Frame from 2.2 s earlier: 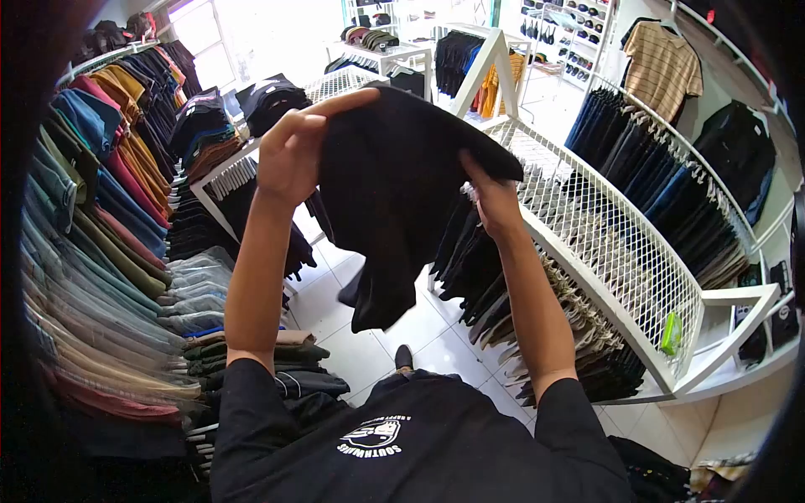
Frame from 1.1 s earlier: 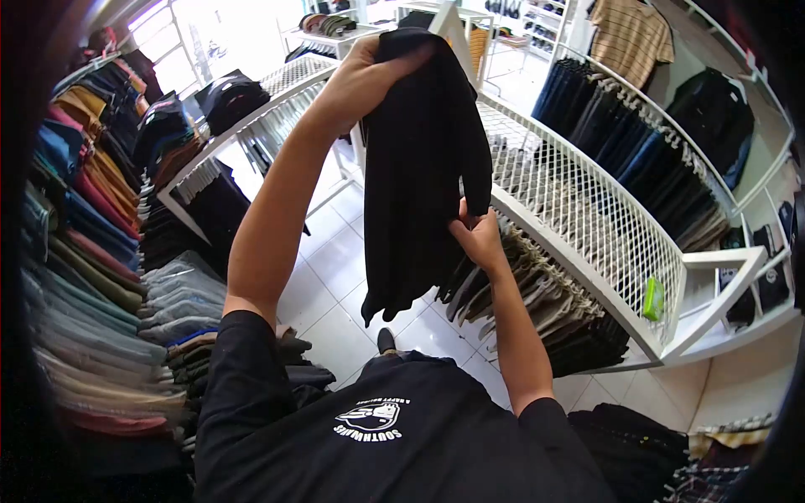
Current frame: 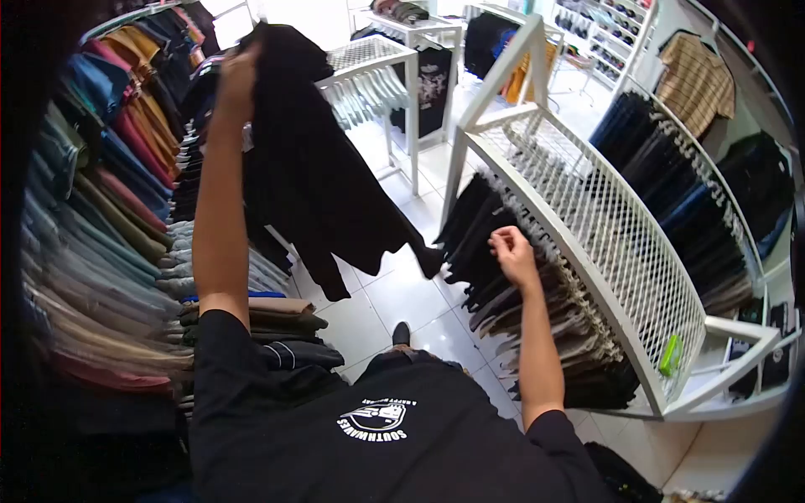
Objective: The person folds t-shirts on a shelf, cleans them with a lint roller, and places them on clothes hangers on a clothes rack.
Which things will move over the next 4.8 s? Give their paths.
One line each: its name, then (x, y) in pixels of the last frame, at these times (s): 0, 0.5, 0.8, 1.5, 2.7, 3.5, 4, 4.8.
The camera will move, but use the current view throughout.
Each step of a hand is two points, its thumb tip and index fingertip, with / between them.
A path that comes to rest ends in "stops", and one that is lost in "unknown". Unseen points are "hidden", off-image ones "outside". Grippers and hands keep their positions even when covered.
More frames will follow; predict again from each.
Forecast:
black t-shirt with S&C logo: (321, 170) (309, 129) (336, 144) (390, 147) (583, 197) (596, 227) (608, 215) (575, 212)
left hand: (255, 37)/(269, 37) (321, 22)/(317, 22) (311, 15)/(309, 15) outside (489, 24)/(489, 20) (599, 115)/(593, 115) (583, 88)/(581, 92) (543, 134)/(534, 128)
right hand: (495, 234)/(494, 235) (339, 163)/(356, 136) (382, 205)/(392, 197) (518, 274)/(520, 269) (733, 371)/(731, 368) (694, 275)/(693, 285) (700, 285)/(703, 289) (603, 191)/(611, 191)

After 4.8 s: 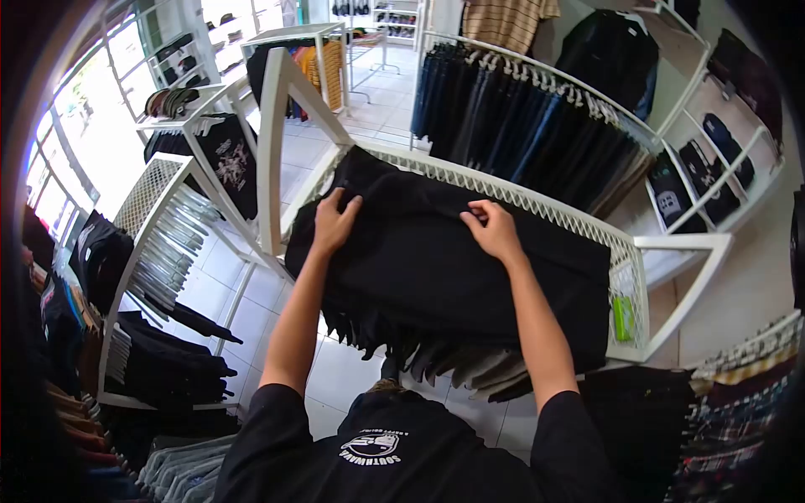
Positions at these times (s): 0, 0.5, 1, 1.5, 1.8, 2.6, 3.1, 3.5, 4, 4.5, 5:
black t-shirt with S&C logo: (447, 270) (418, 247) (439, 251) (435, 247) (433, 244) (421, 246) (421, 246) (431, 272) (461, 298) (508, 291) (471, 250)
left hand: (359, 197)/(347, 190) (340, 186)/(343, 192) (355, 153)/(346, 157) (370, 203)/(361, 177) (351, 180)/(346, 160) (382, 188)/(367, 164) (309, 281)/(304, 277) (349, 355)/(342, 342) (276, 319)/(304, 303) (313, 200)/(345, 190) (388, 181)/(385, 168)
right hand: (464, 215)/(472, 205) (407, 196)/(407, 182) (415, 216)/(418, 212) (416, 202)/(414, 195) (418, 197)/(424, 187) (403, 209)/(435, 187) (432, 290)/(434, 278) (439, 336)/(447, 308) (528, 355)/(534, 332) (610, 363)/(614, 344) (592, 279)/(607, 262)

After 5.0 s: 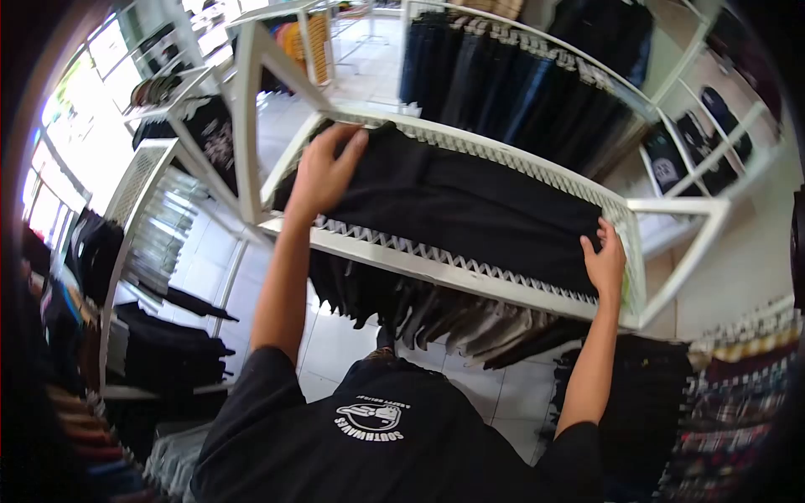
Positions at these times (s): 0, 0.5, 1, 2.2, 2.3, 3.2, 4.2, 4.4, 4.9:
black t-shirt with S&C logo: (453, 207) (407, 198) (402, 189) (488, 208) (488, 208) (430, 186) (368, 193) (362, 189) (366, 168)
left hand: (361, 138)/(359, 126) (290, 201)/(277, 185) (309, 190)/(304, 176) (529, 287)/(539, 275) (558, 302)/(568, 290) (496, 196)/(495, 200) (282, 193)/(272, 195) (285, 192)/(272, 195) (280, 179)/(272, 190)
right hand: (584, 239)/(599, 222) (403, 150)/(416, 134) (409, 152)/(421, 143) (589, 261)/(598, 248) (606, 243)/(610, 233) (580, 134)/(568, 133) (329, 125)/(341, 121) (330, 115)/(336, 110) (373, 76)/(377, 66)

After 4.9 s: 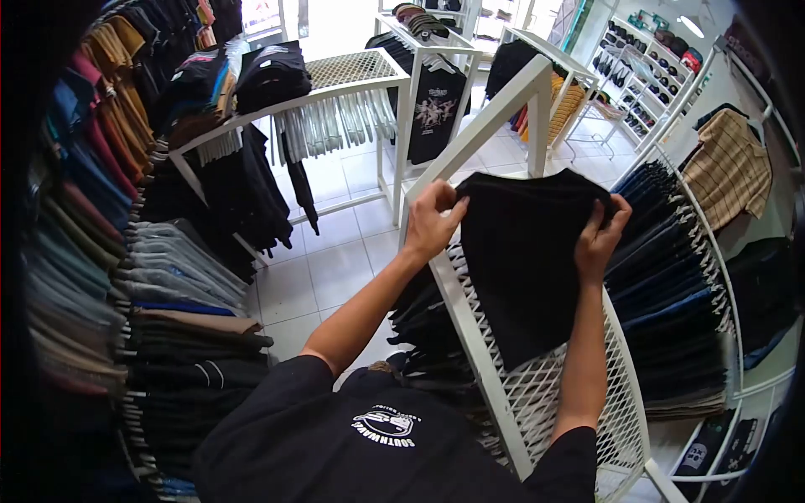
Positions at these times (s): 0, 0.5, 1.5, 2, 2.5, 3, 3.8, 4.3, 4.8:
black t-shirt with S&C logo: (526, 258) (592, 291) (533, 282) (530, 277) (507, 307) (430, 334) (222, 238) (242, 114) (279, 69)
left hand: (465, 200)/(451, 201) (552, 198)/(559, 165) (486, 320)/(473, 312) (497, 329)/(470, 325) (474, 342)/(469, 339) (379, 347)/(400, 327) (173, 229)/(191, 219) (209, 103)/(221, 96) (252, 65)/(252, 70)
right hand: (596, 201)/(606, 196) (702, 246)/(712, 227) (580, 311)/(585, 309) (573, 295)/(581, 294) (554, 308)/(550, 311) (488, 334)/(486, 327) (231, 198)/(243, 185) (268, 78)/(283, 70) (302, 51)/(310, 58)

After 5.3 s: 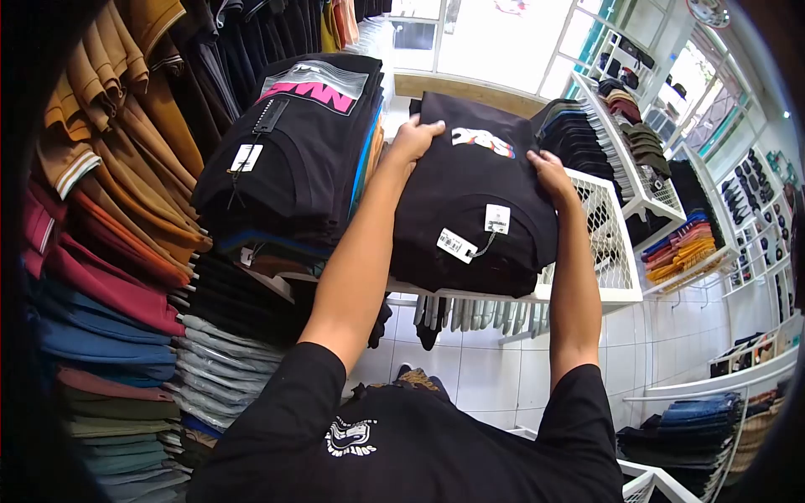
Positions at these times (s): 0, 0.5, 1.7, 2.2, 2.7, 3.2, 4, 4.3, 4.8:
left hand: (444, 122)/(434, 120) (432, 176)/(402, 159) (472, 196)/(467, 169) (481, 104)/(469, 91) (465, 122)/(452, 108) (449, 206)/(440, 176) (382, 411)/(383, 396) (407, 380)/(409, 363) (427, 327)/(427, 312)
right hand: (526, 150)/(526, 154) (538, 188)/(536, 186) (484, 202)/(499, 177) (485, 107)/(487, 102) (477, 126)/(489, 118) (510, 216)/(517, 191) (408, 401)/(411, 393) (437, 349)/(441, 341) (439, 316)/(446, 309)

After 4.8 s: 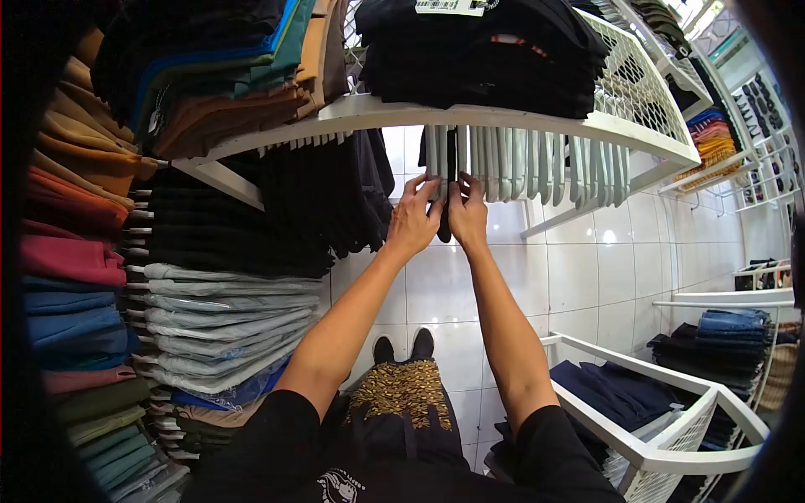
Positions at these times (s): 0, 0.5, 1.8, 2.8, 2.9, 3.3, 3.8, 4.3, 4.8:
black t-shirt on white hanger: (447, 204) (447, 211) (467, 421) outside outside outside outside outside outside
left hand: (440, 200)/(437, 179) (438, 198)/(435, 181) (469, 439)/(477, 432) outside outside outside outside outside outside
right hand: (455, 183)/(462, 177) (450, 182)/(453, 176) (491, 484)/(506, 479) outside outside outside outside outside outside

